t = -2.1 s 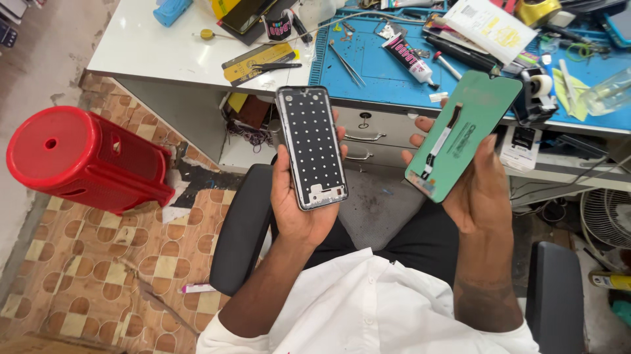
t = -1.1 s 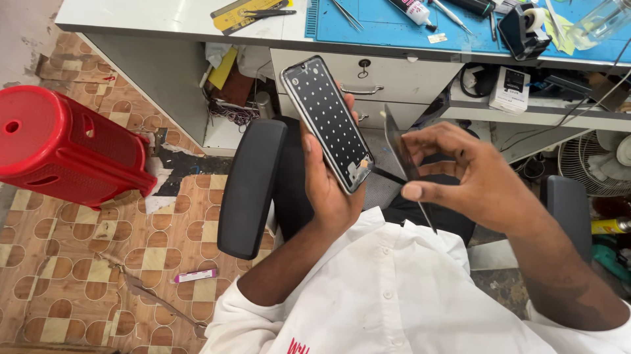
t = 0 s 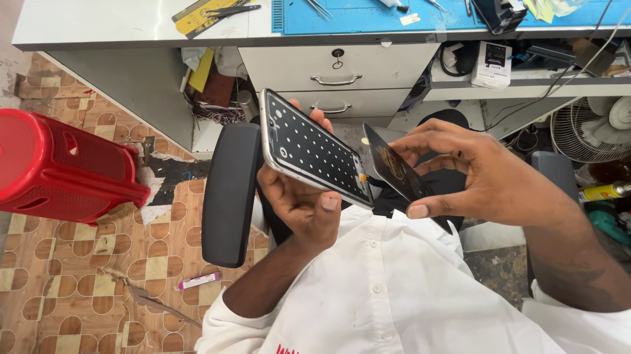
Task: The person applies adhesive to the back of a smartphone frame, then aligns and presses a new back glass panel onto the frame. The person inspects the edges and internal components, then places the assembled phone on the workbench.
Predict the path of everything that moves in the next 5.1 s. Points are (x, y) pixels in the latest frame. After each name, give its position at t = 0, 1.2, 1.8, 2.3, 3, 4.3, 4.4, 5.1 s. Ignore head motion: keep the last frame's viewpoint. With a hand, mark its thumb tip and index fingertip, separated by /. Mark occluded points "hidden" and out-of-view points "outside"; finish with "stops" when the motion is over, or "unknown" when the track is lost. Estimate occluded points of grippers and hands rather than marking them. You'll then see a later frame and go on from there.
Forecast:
silver smartphone frame: (315, 150) (332, 132) (330, 139) (329, 143) (332, 150) (354, 161) (351, 161) (347, 158)
green-backed replacement screen panel: (396, 172) (426, 141) (423, 151) (403, 175) (399, 184) (399, 168) (402, 173) (407, 163)
left hand: (336, 194)/(288, 151) (351, 160)/(316, 115) (334, 163)/(312, 109) (336, 177)/(304, 129) (342, 189)/(304, 134) (370, 204)/(332, 158) (369, 203)/(331, 156) (366, 194)/(307, 136)
right hand: (410, 216)/(391, 153) (443, 147)/(412, 123) (437, 164)/(412, 125) (410, 209)/(391, 158) (407, 217)/(387, 164) (407, 213)/(387, 145) (409, 217)/(387, 146) (418, 204)/(395, 139)

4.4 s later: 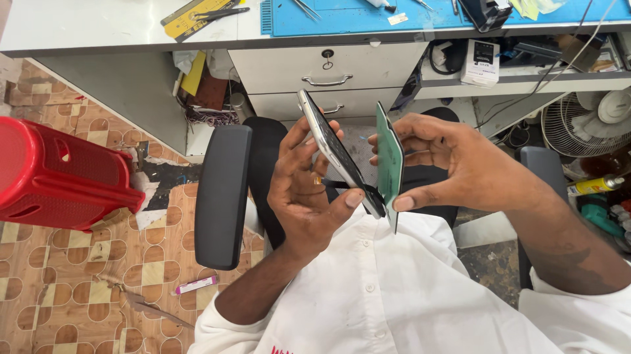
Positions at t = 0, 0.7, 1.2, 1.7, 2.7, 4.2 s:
silver smartphone frame: (338, 154) (335, 151) (313, 124) (317, 109) (309, 82) (302, 125)
green-backed replacement screen panel: (389, 165) (395, 156) (445, 56) (398, 10) outside (381, 142)
left hand: (357, 196)/(317, 150) (354, 188)/(294, 131) (320, 143)/(281, 102) (315, 111)/(289, 86) (311, 86)/(277, 58) (315, 155)/(263, 114)
right hand: (398, 209)/(375, 139) (406, 195)/(382, 133) (473, 38)/(425, 45) outside outside (393, 172)/(372, 123)

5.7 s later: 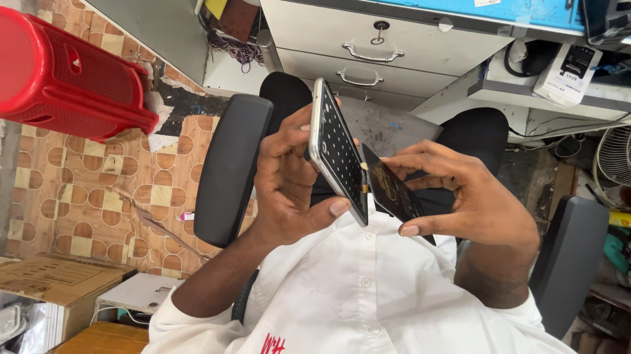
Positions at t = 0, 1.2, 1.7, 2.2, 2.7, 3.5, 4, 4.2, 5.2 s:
silver smartphone frame: (338, 153) (331, 160) (344, 166) (360, 165) (355, 172) (342, 174) stops
green-backed replacement screen panel: (394, 193) (397, 197) (410, 185) (402, 182) (383, 172) (367, 169) (365, 169) (365, 169) (357, 170)
left hand: (346, 203)/(306, 133) (346, 214)/(294, 145) (355, 218)/(295, 127) (368, 223)/(314, 135) (368, 224)/(315, 130) (361, 222)/(308, 129) (360, 221)/(304, 126) (360, 221)/(305, 126) (358, 226)/(300, 132)
right hand: (404, 236)/(385, 163) (405, 241)/(389, 164) (416, 237)/(402, 153) (408, 238)/(397, 152) (396, 229)/(382, 145) (377, 224)/(364, 133) (375, 221)/(364, 133) (373, 218)/(363, 134) (363, 221)/(356, 134)

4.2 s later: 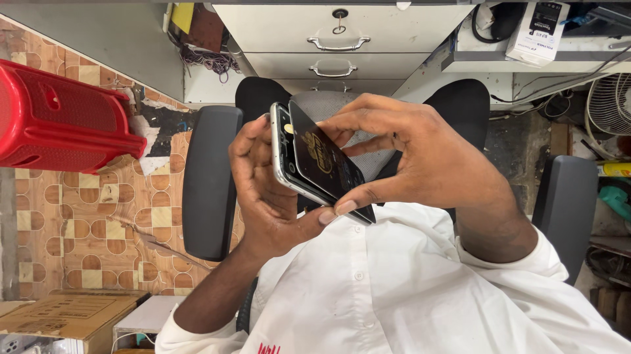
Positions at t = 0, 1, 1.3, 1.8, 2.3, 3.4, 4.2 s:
silver smartphone frame: (306, 167) (304, 170) (304, 175) (304, 182) (313, 194) (375, 229) (383, 234)
green-backed replacement screen panel: (326, 159) (319, 162) (320, 166) (322, 178) (331, 192) (394, 214) (409, 216)
left hand: (333, 212)/(262, 125) (331, 218)/(259, 132) (332, 221)/(265, 135) (331, 237)/(269, 147) (338, 246)/(278, 158) (386, 281)/(311, 198) (394, 280)/(333, 203)
right hand: (342, 208)/(320, 125) (332, 212)/(313, 126) (334, 217)/(314, 133) (342, 229)/(318, 146) (350, 241)/(326, 157) (375, 244)/(351, 171) (397, 237)/(346, 179)

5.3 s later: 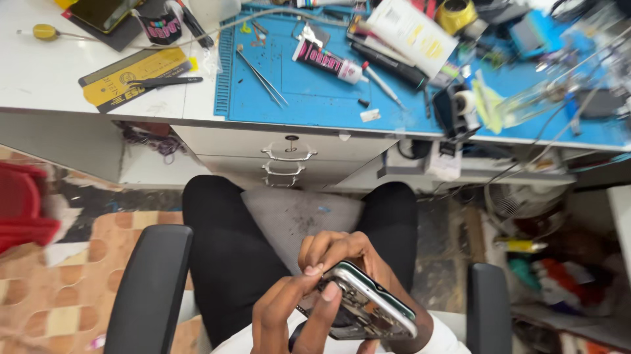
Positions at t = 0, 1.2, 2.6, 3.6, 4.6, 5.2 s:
silver smartphone frame: (362, 305) (371, 234) (359, 282) outside outside (331, 348)
green-backed replacement screen panel: (376, 289) (376, 226) (365, 274) outside (381, 351) (342, 342)
left hand: (370, 331)/(334, 287) (377, 260)/(350, 218) (371, 305)/(346, 245) outside/(250, 352) outside/(354, 348) outside/(314, 334)
right hand: (368, 319)/(322, 276) (381, 238)/(336, 220) (384, 290)/(341, 241) outside/(306, 323) outside/(350, 303) outside/(330, 301)

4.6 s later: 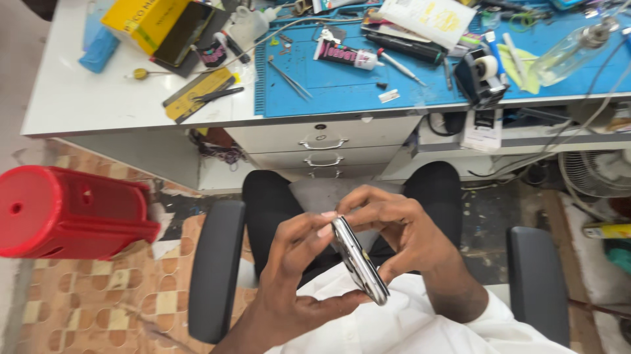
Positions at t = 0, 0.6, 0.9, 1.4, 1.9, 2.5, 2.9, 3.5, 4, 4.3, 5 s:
silver smartphone frame: (357, 260) (326, 250) (326, 248) (320, 246) (320, 254) (317, 239) (298, 214) (289, 207) (291, 227) (308, 232) (340, 218)
green-backed replacement screen panel: (366, 256) (336, 248) (334, 245) (322, 245) (321, 254) (318, 239) (299, 214) (289, 207) (292, 227) (314, 231) hidden
left hand: (368, 301)/(327, 230) (346, 291)/(303, 224) (341, 291)/(304, 221) (301, 270)/(315, 194) (293, 271)/(331, 214) (290, 255)/(324, 198) (266, 222)/(305, 190) (251, 210)/(297, 176) (252, 238)/(302, 186) (304, 258)/(305, 188) (292, 218)/(283, 177)
right hand: (388, 287)/(348, 223) (358, 294)/(328, 217) (350, 293)/(328, 218) (306, 272)/(324, 169) (314, 217)/(308, 209) (311, 200)/(303, 183) (327, 181)/(305, 141) (305, 268)/(309, 259) (306, 311)/(307, 285) (351, 276)/(336, 225) (355, 202)/(342, 197)

